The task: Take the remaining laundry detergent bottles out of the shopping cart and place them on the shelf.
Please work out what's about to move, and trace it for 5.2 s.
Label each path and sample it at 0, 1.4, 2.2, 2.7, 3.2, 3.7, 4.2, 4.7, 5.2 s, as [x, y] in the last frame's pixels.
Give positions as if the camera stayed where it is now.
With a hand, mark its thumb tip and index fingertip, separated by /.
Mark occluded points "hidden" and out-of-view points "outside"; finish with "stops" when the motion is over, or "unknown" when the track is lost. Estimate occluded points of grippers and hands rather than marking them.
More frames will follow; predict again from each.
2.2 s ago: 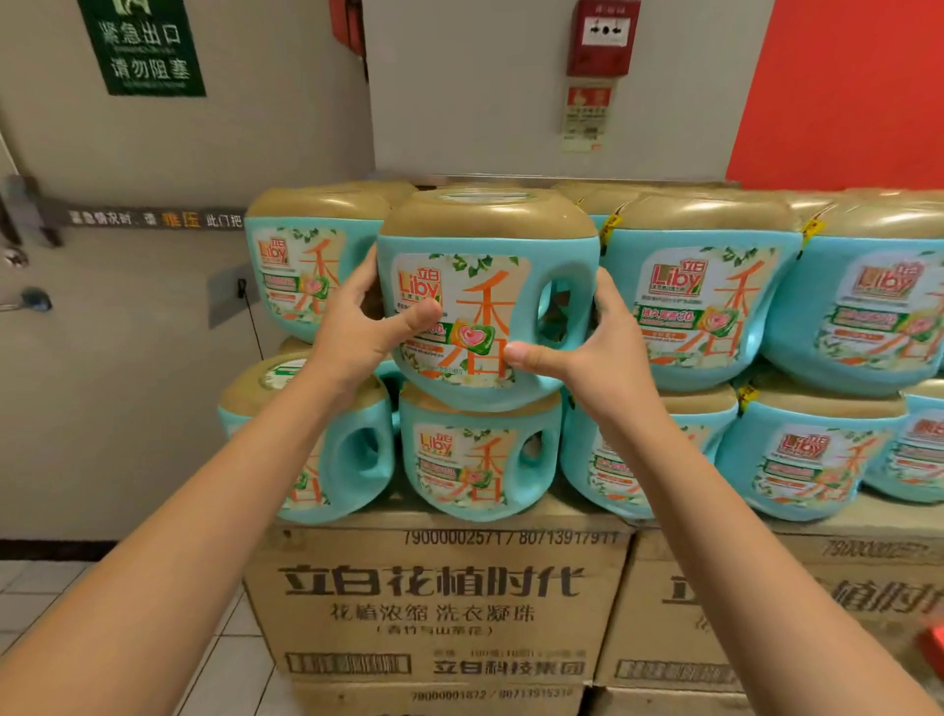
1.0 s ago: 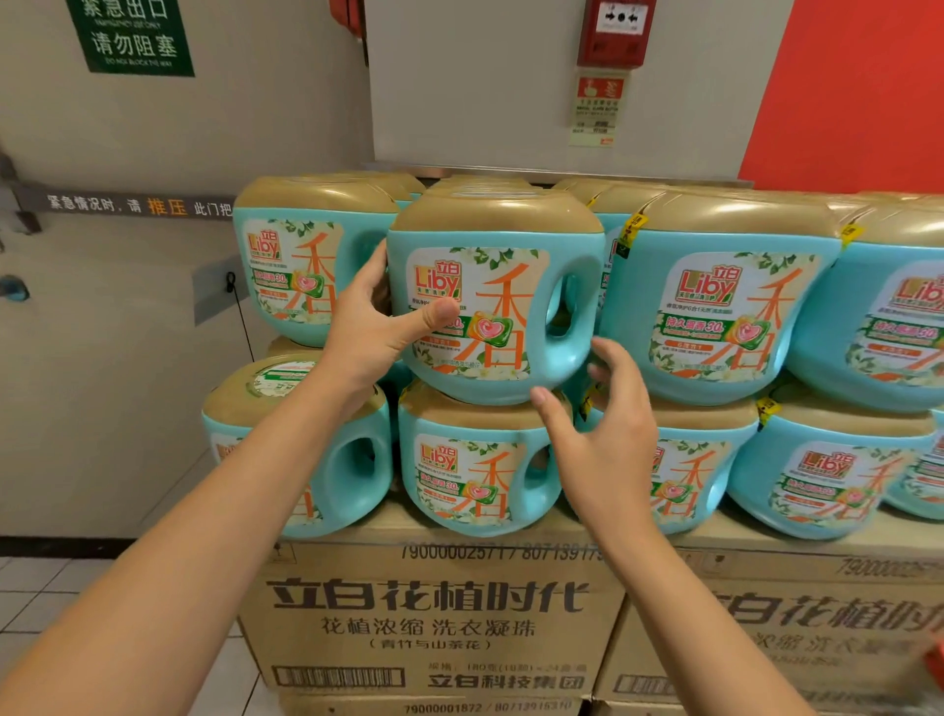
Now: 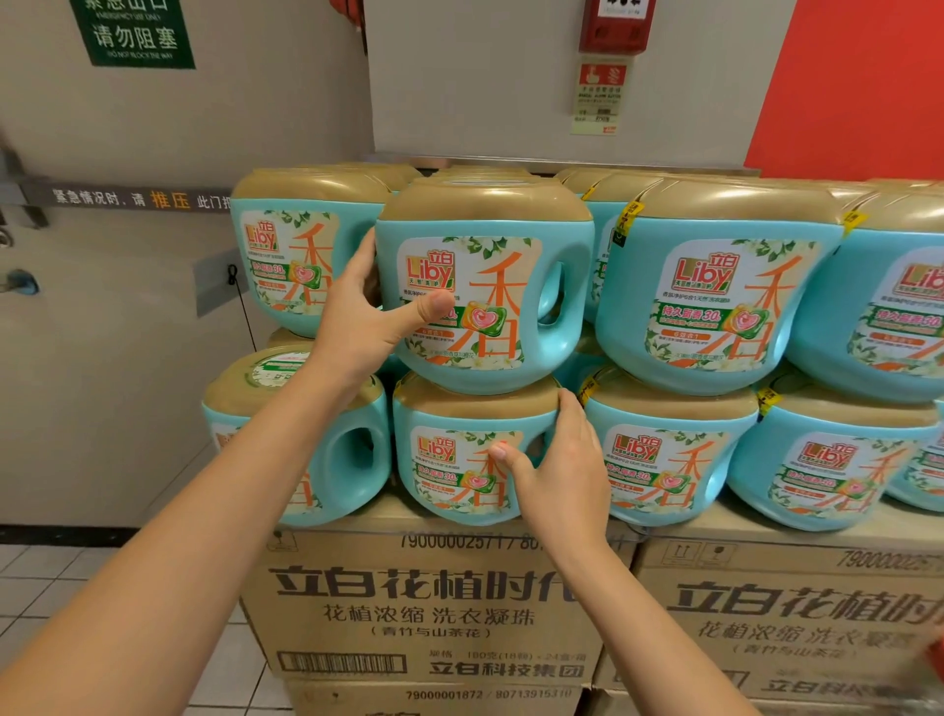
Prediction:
left hand: [456, 293]/[407, 225] outside outside outside outside outside outside outside outside

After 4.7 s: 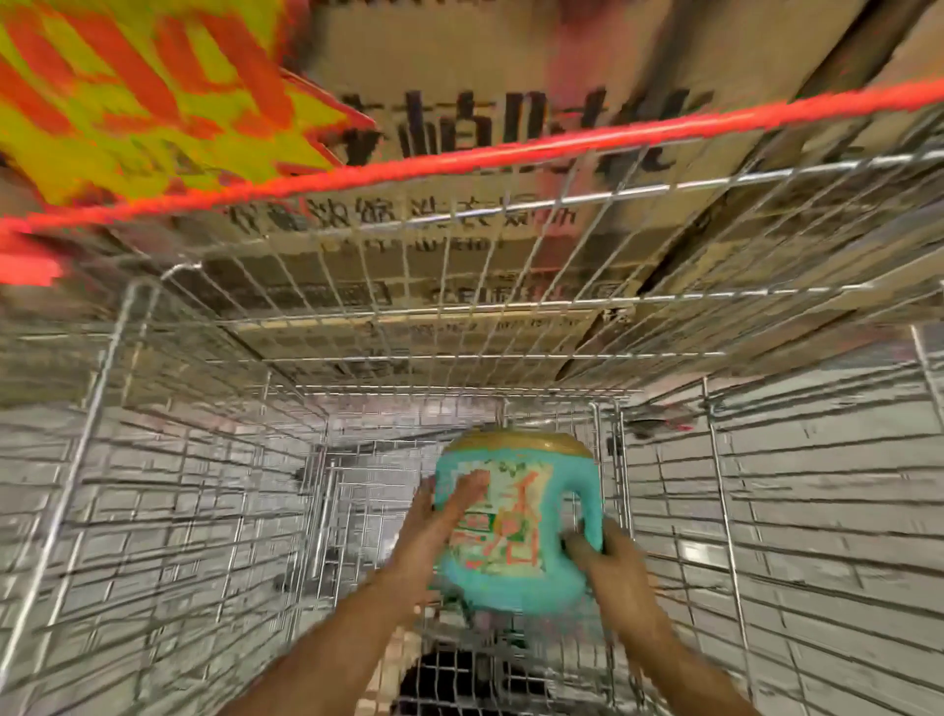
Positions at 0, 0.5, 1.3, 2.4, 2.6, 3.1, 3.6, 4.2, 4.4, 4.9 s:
turquoise detergent bottle with gold lid: [516, 518] [390, 505] hidden hidden hidden hidden hidden hidden hidden hidden
left hand: [480, 480]/[471, 475] [159, 585]/[272, 482] unknown
right hand: [564, 531]/[565, 541] [510, 504]/[493, 543] unknown

